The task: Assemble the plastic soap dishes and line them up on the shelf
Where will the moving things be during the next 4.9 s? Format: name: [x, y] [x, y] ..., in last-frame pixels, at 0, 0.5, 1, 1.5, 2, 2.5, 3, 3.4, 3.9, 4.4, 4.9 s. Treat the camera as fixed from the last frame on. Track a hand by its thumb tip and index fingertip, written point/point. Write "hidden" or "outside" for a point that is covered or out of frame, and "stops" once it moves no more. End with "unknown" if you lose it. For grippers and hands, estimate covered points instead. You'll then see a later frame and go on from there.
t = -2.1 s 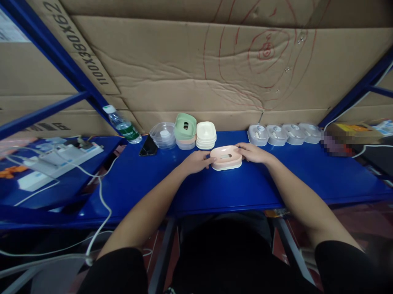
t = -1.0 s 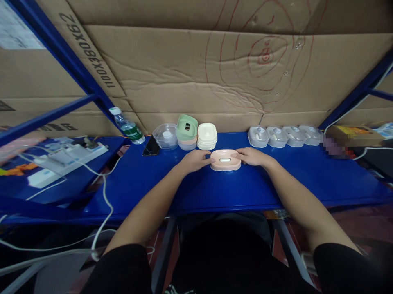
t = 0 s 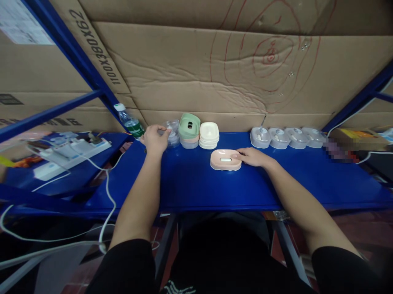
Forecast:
pink soap dish body: [226, 159] [226, 159] [226, 159] [226, 159] [226, 159] [226, 159] [226, 159] [226, 160] [229, 155] [238, 142] [240, 138]
cream soap dish base: [226, 169] [226, 169] [226, 169] [226, 169] [226, 169] [226, 169] [226, 169] [225, 168] [227, 162] [235, 147] hidden
clear soap dish lid: [169, 130] [170, 130] [164, 126] [203, 128] [227, 150] [226, 156] [226, 155] [226, 155] [229, 150] [239, 138] [241, 133]
left hand: [169, 131]/[165, 131] [171, 132]/[166, 134] [164, 128]/[156, 129] [182, 127]/[186, 126] [217, 151]/[211, 139] [219, 154]/[215, 150] [219, 153]/[217, 156] [218, 152]/[215, 158] [216, 151]/[210, 147] [218, 159]/[217, 153] [203, 142]/[203, 139]
right hand: [232, 156]/[233, 157] [233, 156]/[233, 156] [232, 156]/[233, 157] [238, 145]/[235, 139] [237, 146]/[242, 156] [238, 155]/[245, 162] [236, 155]/[242, 160] [235, 153]/[241, 158] [237, 161]/[231, 149] [245, 148]/[241, 138] [237, 149]/[236, 139]

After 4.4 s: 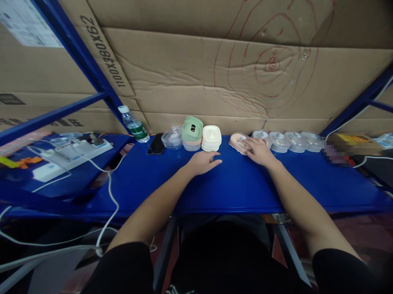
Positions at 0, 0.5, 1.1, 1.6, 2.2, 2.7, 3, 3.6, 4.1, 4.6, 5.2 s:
cream soap dish base: [212, 134] [212, 134] [211, 135] [211, 136] [213, 135] [223, 157] [223, 163] [221, 177] stops
green soap dish body: [193, 127] [193, 127] [193, 127] [193, 127] [193, 127] [193, 127] [193, 127] [192, 127] [192, 120] [233, 145] [221, 157]
left hand: [220, 161]/[219, 155] [206, 145]/[205, 141] [214, 152]/[213, 146] [215, 153]/[215, 150] [216, 154]/[215, 145] [218, 158]/[208, 163] [216, 167]/[211, 166] [194, 139]/[191, 130] [192, 136]/[188, 135] [218, 147]/[216, 152] [212, 155]/[211, 154]
right hand: [246, 151]/[242, 141] [238, 151]/[237, 142] [237, 156]/[236, 143] [235, 158]/[235, 146] [236, 158]/[235, 146] [239, 149]/[237, 142] [239, 150]/[236, 145] [238, 152]/[235, 145] [238, 153]/[235, 143] [242, 143]/[236, 140] [230, 151]/[229, 152]

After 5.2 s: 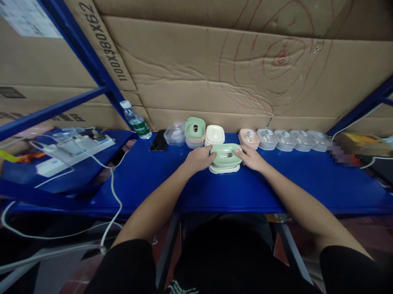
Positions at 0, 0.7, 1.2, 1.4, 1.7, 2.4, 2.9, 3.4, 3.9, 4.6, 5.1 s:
cream soap dish base: [225, 168] [225, 168] [225, 168] [225, 168] [225, 168] [225, 168] [225, 168] [225, 168] [225, 168] [231, 181] [228, 177]
green soap dish body: [225, 155] [226, 165] [226, 166] [225, 165] [227, 167] [227, 167] [227, 167] [227, 167] [227, 167] [229, 171] [227, 166]
clear soap dish lid: [176, 132] [176, 132] [176, 132] [176, 132] [176, 132] [161, 121] [225, 144] [226, 158] [225, 161] [226, 163] [225, 159]
left hand: [215, 153]/[214, 152] [217, 157]/[211, 161] [218, 158]/[211, 162] [218, 155]/[213, 156] [179, 132]/[178, 129] [165, 123]/[162, 122] [215, 142]/[211, 143] [221, 153]/[216, 151] [220, 151]/[215, 160] [221, 161]/[215, 163] [222, 156]/[208, 165]
right hand: [234, 149]/[232, 150] [233, 156]/[241, 163] [232, 157]/[244, 164] [232, 157]/[244, 163] [233, 158]/[245, 163] [234, 159]/[246, 163] [237, 151]/[236, 142] [234, 154]/[242, 162] [233, 161]/[243, 168] [233, 164]/[244, 168] [234, 154]/[235, 151]

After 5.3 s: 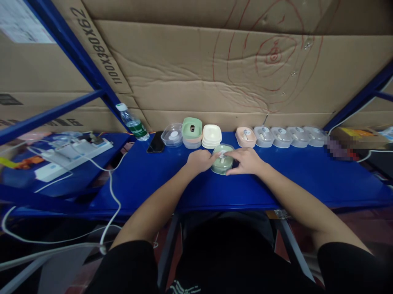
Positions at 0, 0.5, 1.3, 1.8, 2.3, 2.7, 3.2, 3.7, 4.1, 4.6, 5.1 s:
green soap dish body: [222, 161] [230, 145] [230, 139] stops
clear soap dish lid: [222, 155] [230, 140] [231, 135] stops
cream soap dish base: [212, 133] [212, 133] [212, 134] [225, 147] [223, 170] stops
green soap dish body: [192, 128] [192, 128] [192, 128] [192, 128] [192, 128] [192, 128] [211, 122] [229, 144] [227, 150] [223, 160] [223, 160]
left hand: [221, 152]/[209, 164] [221, 158]/[216, 157] [218, 154]/[216, 148] [216, 149]/[212, 154] [213, 148]/[210, 147] [193, 140]/[190, 136] [200, 136]/[198, 137] [212, 140]/[212, 152] [216, 145]/[218, 142] [216, 157]/[213, 163] [209, 147]/[207, 146]
right hand: [225, 174]/[225, 155] [237, 151]/[235, 141] [230, 158]/[231, 140] [238, 150]/[233, 145] [234, 155]/[233, 153] [235, 155]/[233, 152] [233, 154]/[231, 145] [241, 142]/[242, 147] [236, 145]/[243, 156] [230, 155]/[242, 161] [231, 155]/[242, 161]

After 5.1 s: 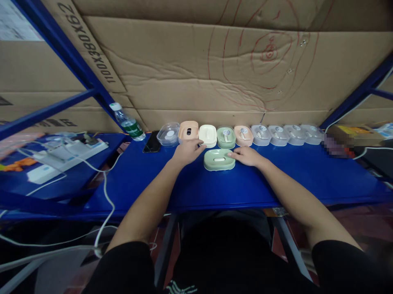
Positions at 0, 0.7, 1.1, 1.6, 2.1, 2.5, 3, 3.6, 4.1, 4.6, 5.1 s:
clear soap dish lid: [169, 133] [169, 131] [169, 133] [205, 127] [219, 148] [219, 154] [219, 155] [219, 155] [220, 154] [222, 153] [222, 151]
left hand: [205, 146]/[203, 145] [173, 140]/[173, 139] [169, 135]/[167, 132] [199, 132]/[192, 128] [210, 143]/[209, 136] [214, 150]/[211, 153] [212, 150]/[210, 156] [211, 147]/[210, 156] [211, 148]/[210, 157] [212, 149]/[212, 151] [212, 149]/[211, 151]
right hand: [227, 154]/[239, 160] [228, 156]/[240, 160] [229, 156]/[240, 160] [236, 142]/[236, 143] [232, 144]/[238, 152] [231, 147]/[238, 156] [229, 150]/[237, 158] [228, 156]/[231, 150] [227, 169]/[222, 151] [229, 169]/[224, 152] [230, 167]/[229, 151]

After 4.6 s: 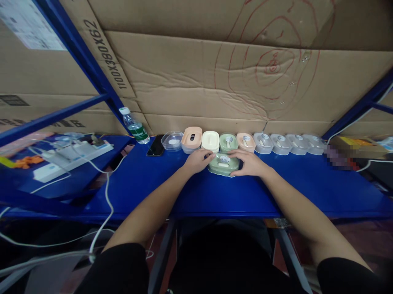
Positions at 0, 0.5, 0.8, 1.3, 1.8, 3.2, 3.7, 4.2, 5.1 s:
cream soap dish base: [223, 174] [224, 171] [224, 172] [227, 176] [231, 176] hidden hidden hidden hidden
green soap dish body: [224, 166] [224, 163] [225, 163] [228, 167] [232, 167] [273, 165] [288, 161] [305, 161] [299, 162]
clear soap dish lid: [224, 159] [225, 157] [226, 158] [228, 161] [233, 162] [274, 160] [288, 157] [305, 157] [300, 158]
left hand: [215, 155]/[214, 157] [214, 155]/[213, 157] [215, 156]/[213, 158] [219, 159]/[219, 155] [220, 161]/[220, 163] [218, 165]/[218, 161] [214, 159]/[215, 156] [206, 149]/[205, 145] [210, 152]/[212, 149]
right hand: [231, 176]/[226, 158] [231, 173]/[232, 158] [231, 175]/[233, 158] [230, 161]/[224, 153] [233, 161]/[230, 158] [228, 158]/[232, 163] [242, 158]/[249, 163] [256, 154]/[267, 161] [239, 164]/[248, 165]

